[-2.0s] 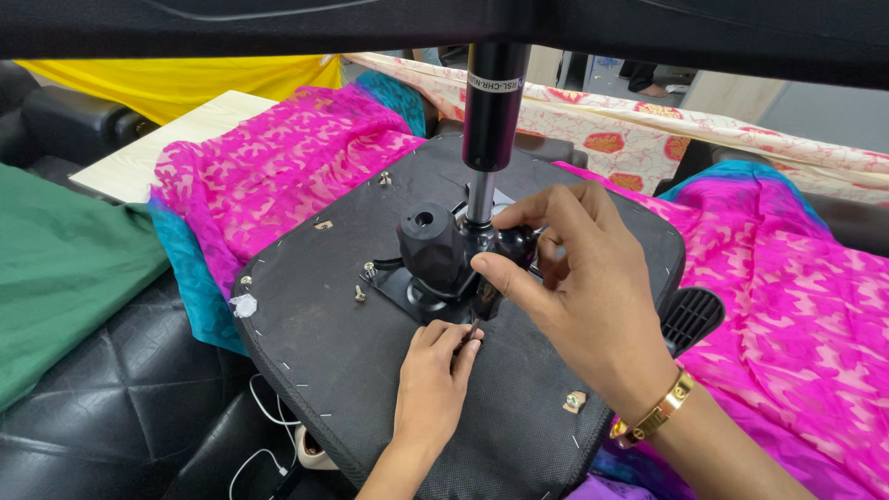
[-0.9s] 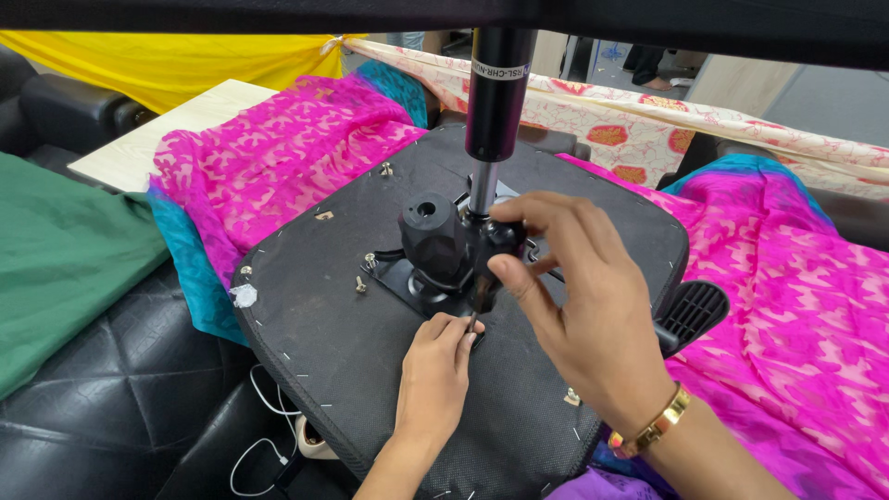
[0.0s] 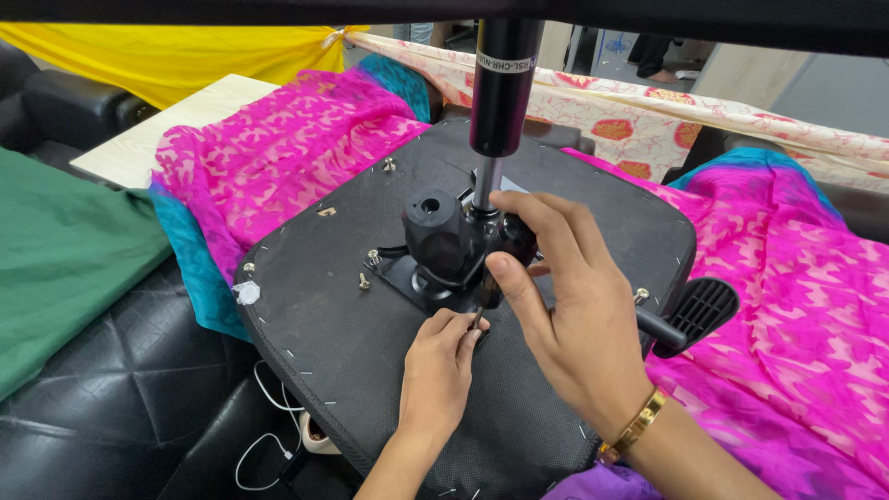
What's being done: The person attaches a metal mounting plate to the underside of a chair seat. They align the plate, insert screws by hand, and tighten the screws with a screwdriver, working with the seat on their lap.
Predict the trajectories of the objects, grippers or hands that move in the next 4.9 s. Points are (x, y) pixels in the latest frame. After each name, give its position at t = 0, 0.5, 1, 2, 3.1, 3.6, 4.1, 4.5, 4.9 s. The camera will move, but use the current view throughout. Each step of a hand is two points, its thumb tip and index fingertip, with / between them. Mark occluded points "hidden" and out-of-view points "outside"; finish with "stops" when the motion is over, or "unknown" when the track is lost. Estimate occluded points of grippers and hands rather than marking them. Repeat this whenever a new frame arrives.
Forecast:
black-handled screwdriver: (495, 278) (497, 272) (503, 263) (487, 249) (500, 257) (505, 255) (479, 271) (482, 263) (495, 258)
right hand: (494, 261)/(505, 201) (486, 251)/(518, 200) (477, 272)/(532, 168) (458, 235)/(489, 181) (491, 238)/(499, 179) (479, 230)/(507, 180) (489, 249)/(462, 197) (469, 234)/(468, 189) (463, 229)/(488, 208)

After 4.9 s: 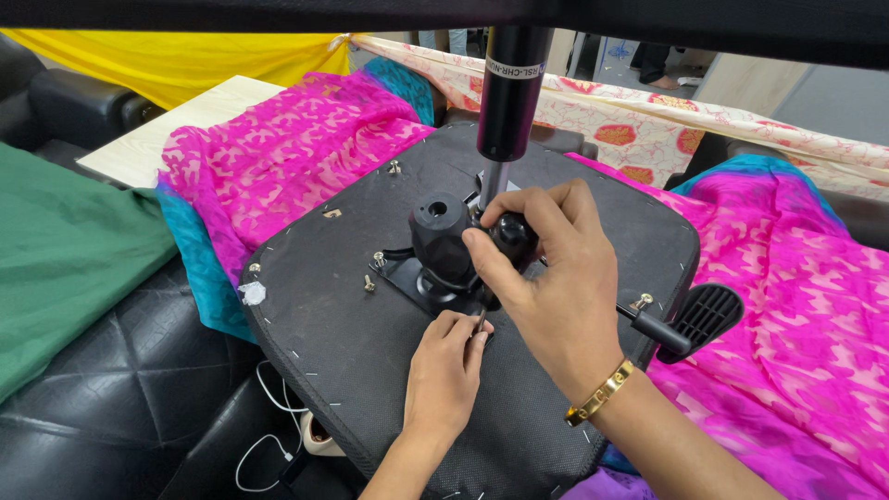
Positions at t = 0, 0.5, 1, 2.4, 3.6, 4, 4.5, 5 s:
black-handled screwdriver: (500, 264) (493, 277) (484, 264) (495, 254) (480, 249) (498, 242) (503, 250) (559, 269)
left hand: (484, 330)/(485, 330) (484, 331)/(485, 333) (485, 332)/(487, 331) (507, 286)/(498, 268) (511, 288)/(512, 302) (508, 276)/(489, 250) (514, 285)/(498, 261) (546, 314)/(533, 267)
right hand: (469, 236)/(495, 215) (484, 273)/(473, 207) (460, 278)/(471, 218) (508, 268)/(495, 189) (486, 246)/(471, 184) (505, 229)/(496, 176) (479, 238)/(531, 200) (553, 271)/(584, 219)

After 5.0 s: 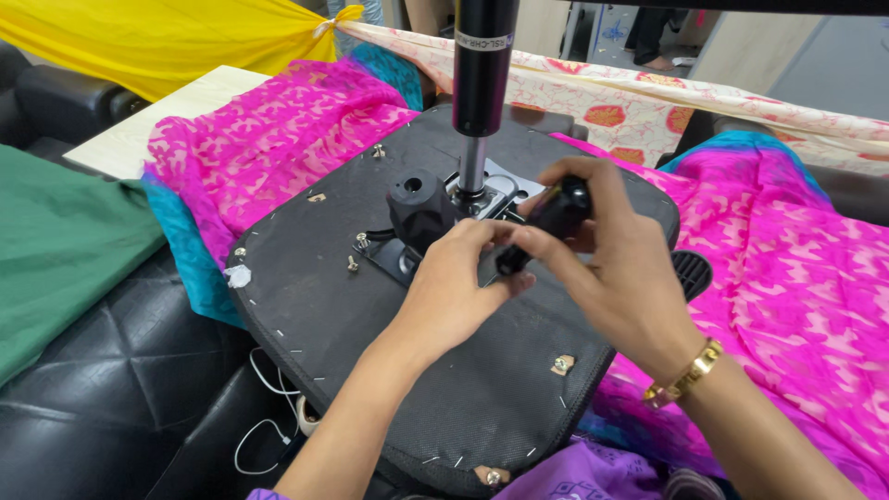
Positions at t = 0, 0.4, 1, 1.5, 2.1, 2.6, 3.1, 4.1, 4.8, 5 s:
black-handled screwdriver: (535, 236) (738, 225) (707, 335) (711, 324) (676, 340) (683, 301) (575, 251) (589, 249) stops
black office chair seat with mounting plate and column: (446, 285) (446, 285) (435, 293) (458, 270) (457, 265) (453, 268) (462, 265) (460, 257) (474, 246) (474, 246)
small silver screw: (456, 312) (454, 313) (451, 315) (431, 276) (411, 290) stops
left hand: (525, 282)/(512, 237) (501, 316)/(480, 279) (344, 354)/(324, 395) (306, 290)/(319, 297) (290, 300)/(283, 338) (311, 291)/(246, 308) (470, 326)/(406, 293) (462, 316)/(420, 290) (728, 421)/(730, 347) (723, 437)/(719, 371)
right hand: (527, 235)/(556, 184) (787, 197)/(859, 180) (668, 270)/(684, 278) (672, 262)/(694, 267) (622, 278)/(642, 287) (642, 231)/(636, 252) (555, 272)/(521, 238) (651, 249)/(659, 210) (694, 264)/(710, 226) (686, 250)/(698, 213)

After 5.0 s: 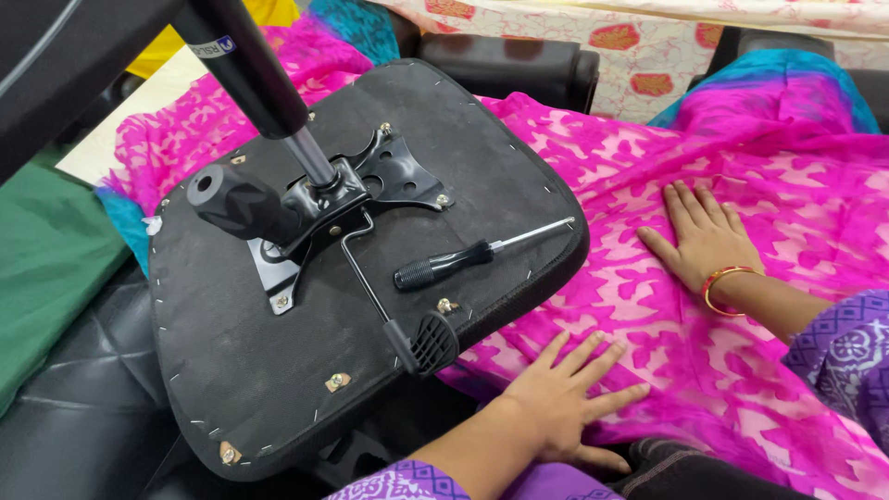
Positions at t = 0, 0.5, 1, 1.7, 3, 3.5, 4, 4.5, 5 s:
black-handled screwdriver: (475, 256) (475, 256) (475, 256) (475, 256) (475, 256) (475, 256) (475, 256) (460, 232) (445, 162)
pink patterned cloth with teal border: (736, 236) (726, 212) (751, 214) (763, 214) (750, 245) (734, 210) (702, 209) stops
left hand: (614, 467)/(637, 389) (605, 353)/(619, 305) (568, 269)/(591, 236) (552, 287)/(586, 240) (555, 294)/(578, 253) (589, 323)/(599, 278) (574, 390)/(563, 379) (487, 293)/(480, 305) (478, 282)/(474, 295)
right hand: (641, 233)/(671, 182) (650, 210)/(665, 184) (676, 212)/(681, 199) (640, 256)/(665, 205) (772, 245)/(819, 203) (739, 210)/(766, 161) (502, 261)/(481, 200) (474, 242)/(472, 226) (428, 182)/(422, 182)

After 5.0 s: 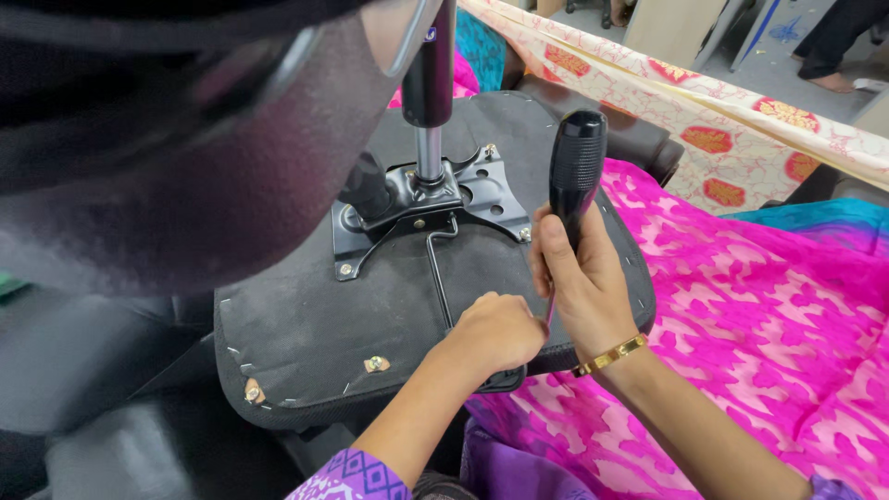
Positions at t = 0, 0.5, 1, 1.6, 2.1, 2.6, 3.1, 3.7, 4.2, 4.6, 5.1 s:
black-handled screwdriver: (567, 208) (578, 211) (555, 242) (579, 235) (539, 255) (541, 260) (561, 270) (532, 247) (528, 243) (526, 255) (523, 245)
left hand: (537, 326)/(524, 336) (543, 328)/(525, 327) (530, 324)/(509, 320) (539, 345)/(498, 348) (489, 322)/(494, 321) (494, 322)/(499, 325) (496, 329)/(499, 328) (505, 334)/(503, 322) (506, 335)/(507, 327) (503, 329)/(497, 313) (500, 334)/(502, 322)
right hand: (548, 220)/(537, 218) (540, 231)/(537, 215) (534, 262)/(527, 248) (564, 252)/(553, 231) (512, 283)/(510, 260) (514, 283)/(520, 263) (528, 291)/(534, 271) (489, 265)/(526, 262) (503, 283)/(529, 243) (487, 288)/(516, 256) (505, 288)/(524, 247)

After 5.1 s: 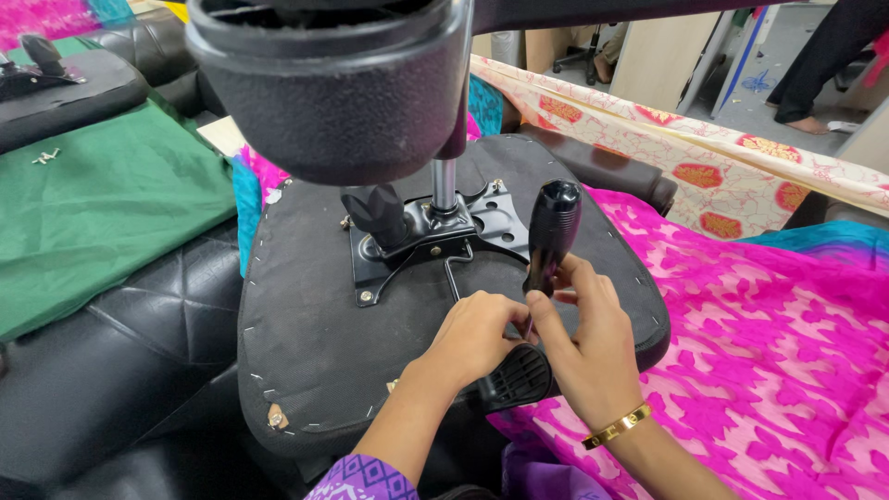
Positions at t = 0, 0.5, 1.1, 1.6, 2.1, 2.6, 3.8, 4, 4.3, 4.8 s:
black-handled screwdriver: (545, 260) (561, 264) (565, 293) (562, 272) (566, 279) (561, 275) (551, 284) stops
left hand: (528, 347)/(528, 335) (544, 331)/(540, 275) (570, 328)/(547, 276) (571, 304)/(539, 287) (554, 310)/(556, 285) (549, 312)/(537, 295) (558, 317)/(531, 290) (564, 323)/(527, 283) (545, 313)/(539, 286) (561, 327)/(538, 292)
right hand: (534, 295)/(550, 257) (524, 300)/(545, 275) (563, 307)/(594, 227) (586, 271)/(584, 215) (597, 269)/(586, 213) (601, 275)/(588, 214) (567, 283)/(578, 233) (546, 277)/(586, 234) (584, 282)/(584, 234) (527, 277)/(577, 242)

